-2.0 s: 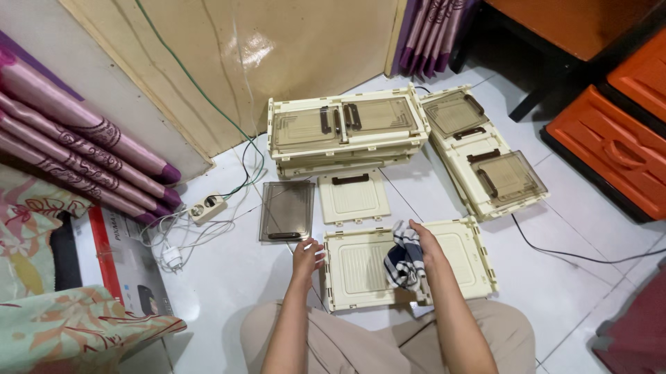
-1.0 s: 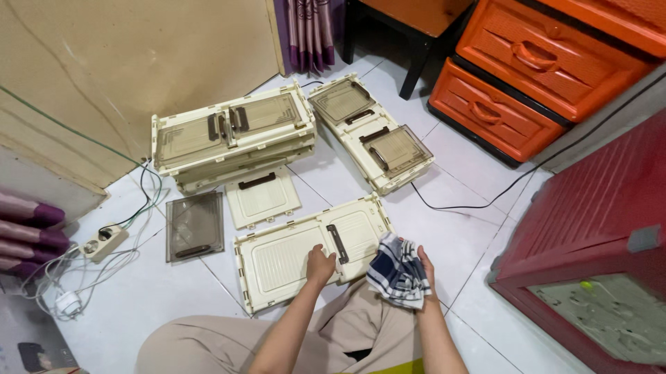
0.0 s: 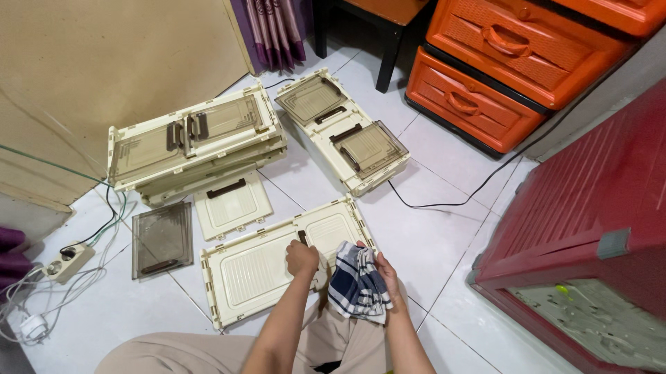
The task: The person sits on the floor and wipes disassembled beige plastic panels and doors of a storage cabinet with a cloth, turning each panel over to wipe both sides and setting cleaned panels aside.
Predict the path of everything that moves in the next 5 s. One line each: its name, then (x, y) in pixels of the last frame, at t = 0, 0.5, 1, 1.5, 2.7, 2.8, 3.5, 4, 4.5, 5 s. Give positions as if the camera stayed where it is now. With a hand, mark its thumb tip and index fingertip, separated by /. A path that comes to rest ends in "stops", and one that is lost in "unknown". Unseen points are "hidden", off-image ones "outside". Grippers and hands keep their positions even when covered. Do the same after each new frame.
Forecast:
navy and white checked cloth: (358, 282) (363, 278) (328, 237) (280, 292) (325, 222) (318, 232) (261, 269) (273, 272) (258, 276) (306, 248)
beige ribbed door panel with brown handle: (327, 241) (308, 246) (307, 280) (280, 255) (239, 323) (232, 327) (231, 360) (225, 331) (228, 338) (218, 326)
left hand: (312, 245)/(297, 243) (294, 233)/(277, 231) (287, 260)/(301, 256) (251, 254)/(273, 254) (244, 298)/(246, 282) (244, 301)/(238, 275) (263, 323)/(269, 283) (252, 314)/(250, 270) (260, 316)/(260, 270) (244, 309)/(232, 267)
right hand: (379, 250)/(356, 244) (375, 258)/(362, 240) (326, 237)/(349, 211) (292, 311)/(283, 280) (327, 236)/(331, 205) (319, 248)/(326, 219) (251, 257)/(265, 230) (277, 272)/(273, 242) (261, 286)/(245, 257) (311, 256)/(303, 227)

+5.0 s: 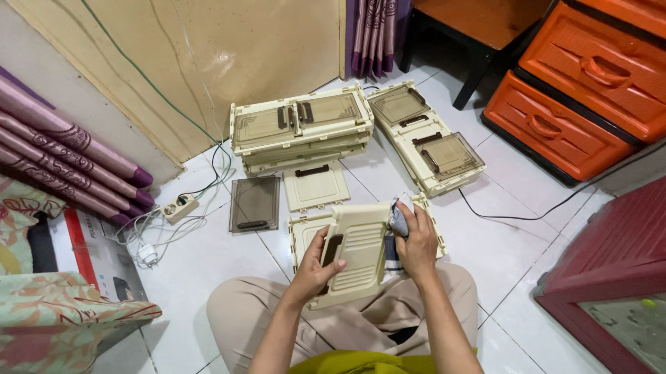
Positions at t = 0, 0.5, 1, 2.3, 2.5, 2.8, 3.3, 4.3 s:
navy and white checked cloth: (398, 223) (379, 243) (389, 231) (349, 250) (379, 234) (396, 231) (414, 236) (370, 241)
beige ribbed door panel with brown handle: (356, 255) (356, 248) (358, 239) (363, 247) (352, 245) (353, 247) (361, 253) (365, 260)
left hand: (343, 263)/(335, 227) (341, 262)/(349, 241) (334, 260)/(344, 248) (335, 267)/(349, 253) (333, 265)/(347, 249) (335, 266)/(344, 247) (337, 256)/(335, 243) (349, 254)/(347, 253)
right hand: (399, 233)/(400, 203) (384, 248)/(372, 221) (390, 234)/(382, 210) (349, 259)/(340, 235) (371, 241)/(373, 213) (394, 230)/(399, 202) (425, 210)/(419, 206) (375, 249)/(367, 223)

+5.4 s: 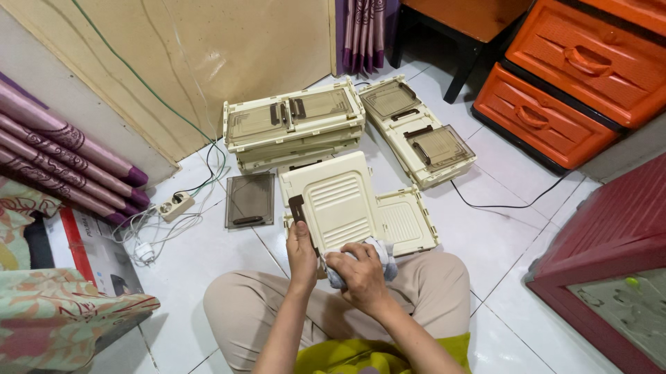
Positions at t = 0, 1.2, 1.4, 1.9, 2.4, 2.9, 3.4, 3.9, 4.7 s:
navy and white checked cloth: (373, 255) (342, 260) (368, 237) (331, 261) (369, 230) (352, 238) (364, 243) stops
beige ribbed door panel with brown handle: (333, 209) (331, 208) (326, 216) (324, 213) (338, 220) (344, 220) (354, 222) (359, 223) (361, 223)
left hand: (299, 223)/(314, 219) (320, 237)/(326, 239) (315, 242)/(324, 238) (310, 241)/(325, 249) (327, 250)/(339, 243) (332, 251)/(341, 244) (345, 246)/(347, 246) (348, 258)/(346, 243) (347, 262)/(348, 252)
right hand: (343, 274)/(329, 259) (347, 265)/(346, 242) (370, 236)/(374, 219) (335, 275)/(330, 247) (371, 239)/(375, 215) (361, 246)/(349, 220) (372, 253)/(357, 235) stops

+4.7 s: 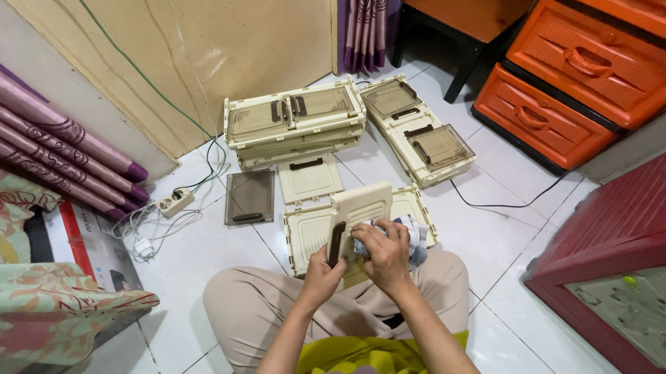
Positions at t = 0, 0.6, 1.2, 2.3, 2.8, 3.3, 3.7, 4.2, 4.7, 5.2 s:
navy and white checked cloth: (366, 241) (390, 234) (384, 226) (388, 225) (385, 243) (366, 259) (358, 264) (359, 228) (381, 215) (402, 218)
beige ribbed door panel with brown handle: (360, 219) (359, 220) (360, 224) (358, 224) (350, 218) (330, 208) (330, 205) (380, 246) (351, 235) (356, 235)
left hand: (345, 257)/(347, 248) (343, 259)/(345, 247) (347, 254)/(347, 249) (345, 257)/(343, 259) (338, 251)/(335, 258) (326, 237)/(324, 236) (323, 230)/(321, 219) (354, 271)/(360, 239) (342, 263)/(337, 237) (342, 263)/(344, 250)
right hand: (370, 250)/(357, 233) (364, 253)/(353, 234) (389, 236)/(382, 211) (390, 217)/(390, 195) (384, 234)/(384, 209) (366, 253)/(368, 229) (360, 259)/(361, 235) (344, 226)/(361, 200) (375, 211)/(390, 193) (403, 202)/(405, 199)

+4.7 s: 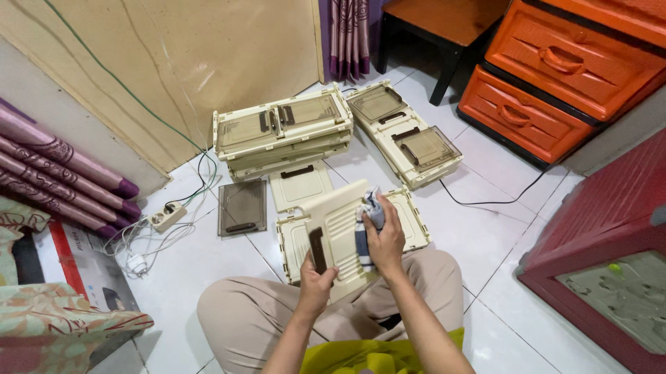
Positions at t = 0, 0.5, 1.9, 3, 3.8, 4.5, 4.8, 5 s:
navy and white checked cloth: (370, 218) (392, 219) (328, 269) (367, 237) (384, 257) (343, 261) (350, 227) (332, 240)
beige ribbed door panel with brown handle: (342, 239) (347, 239) (310, 214) (322, 213) (334, 223) (353, 216) (357, 276) (352, 215)
left hand: (336, 267)/(329, 242) (335, 267)/(337, 255) (302, 230)/(310, 224) (306, 229)/(318, 219) (307, 233)/(325, 224) (310, 242)/(339, 222) (325, 254)/(349, 230) (304, 240)/(341, 222)
right hand: (365, 214)/(378, 196) (392, 204)/(394, 201) (339, 281)/(322, 258) (377, 256)/(362, 227) (380, 251)/(384, 229) (349, 273)/(341, 245) (349, 232)/(349, 203) (339, 258)/(332, 225)

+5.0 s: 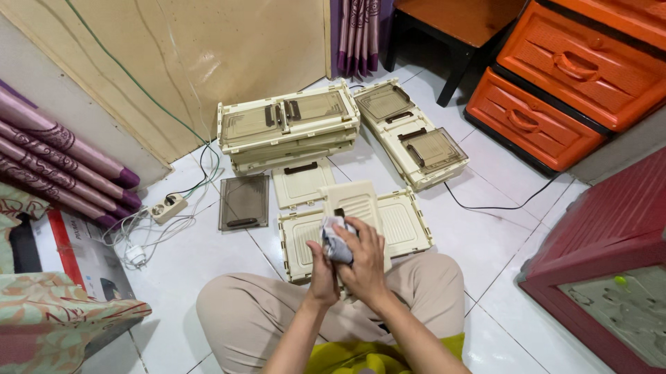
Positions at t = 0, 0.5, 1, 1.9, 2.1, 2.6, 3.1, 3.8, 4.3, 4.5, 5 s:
navy and white checked cloth: (336, 241) (344, 250) (356, 213) (399, 222) (383, 231) (357, 263) (374, 222) (369, 221) (339, 261) stops
beige ribbed door panel with brown handle: (357, 216) (364, 217) (365, 268) (359, 229) (356, 218) (368, 231) (367, 259) (368, 257) (373, 236) (372, 237) (366, 232)
left hand: (307, 239)/(345, 223) (317, 243)/(357, 232) (361, 280)/(348, 238) (332, 240)/(309, 207) (348, 237)/(331, 212) (331, 231)/(335, 218) (335, 234)/(348, 218) (329, 237)/(341, 222) (320, 231)/(337, 214) (321, 230)/(339, 215) (315, 231)/(333, 213)
right hand: (342, 259)/(337, 226) (339, 262)/(345, 233) (340, 214)/(350, 195) (390, 220)/(403, 205) (385, 243)/(396, 215) (365, 270)/(361, 240) (388, 244)/(371, 217) (385, 241)/(369, 216) (362, 274)/(338, 250) (356, 274)/(337, 247) (354, 274)/(331, 250)

